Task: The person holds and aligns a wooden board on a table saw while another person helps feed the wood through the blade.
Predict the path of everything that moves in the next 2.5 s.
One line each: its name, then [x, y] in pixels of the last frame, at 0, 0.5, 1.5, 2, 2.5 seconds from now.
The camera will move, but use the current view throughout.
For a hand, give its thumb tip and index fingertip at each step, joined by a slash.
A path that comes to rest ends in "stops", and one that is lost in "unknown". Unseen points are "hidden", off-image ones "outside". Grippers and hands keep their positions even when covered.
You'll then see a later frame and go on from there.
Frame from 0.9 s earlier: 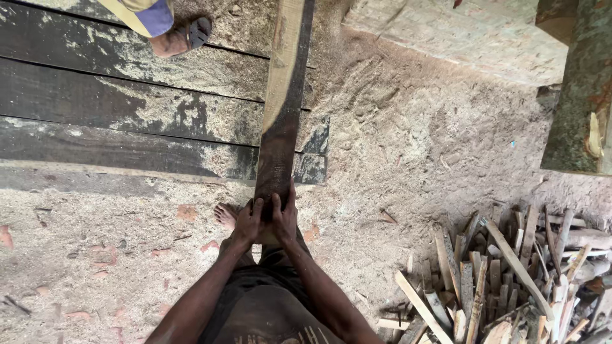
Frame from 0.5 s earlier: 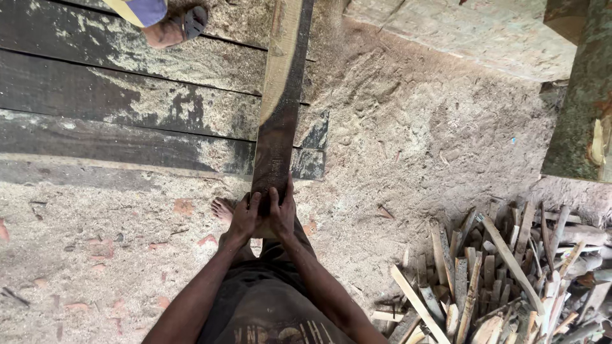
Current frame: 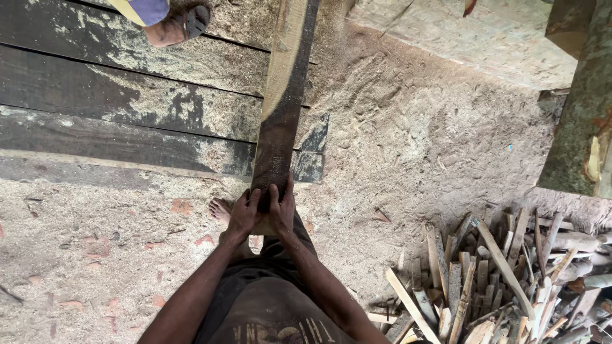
long two-tone wooden board: [281, 112] [280, 103] [281, 95] [282, 89] [282, 86]
left hand: [257, 191]/[262, 204] [258, 180]/[262, 184] [256, 170]/[261, 179] [256, 163]/[262, 171] [257, 157]/[262, 163]
right hand: [273, 186]/[291, 170] [274, 175]/[290, 158] [273, 164]/[290, 148] [274, 158]/[291, 142] [275, 152]/[291, 137]

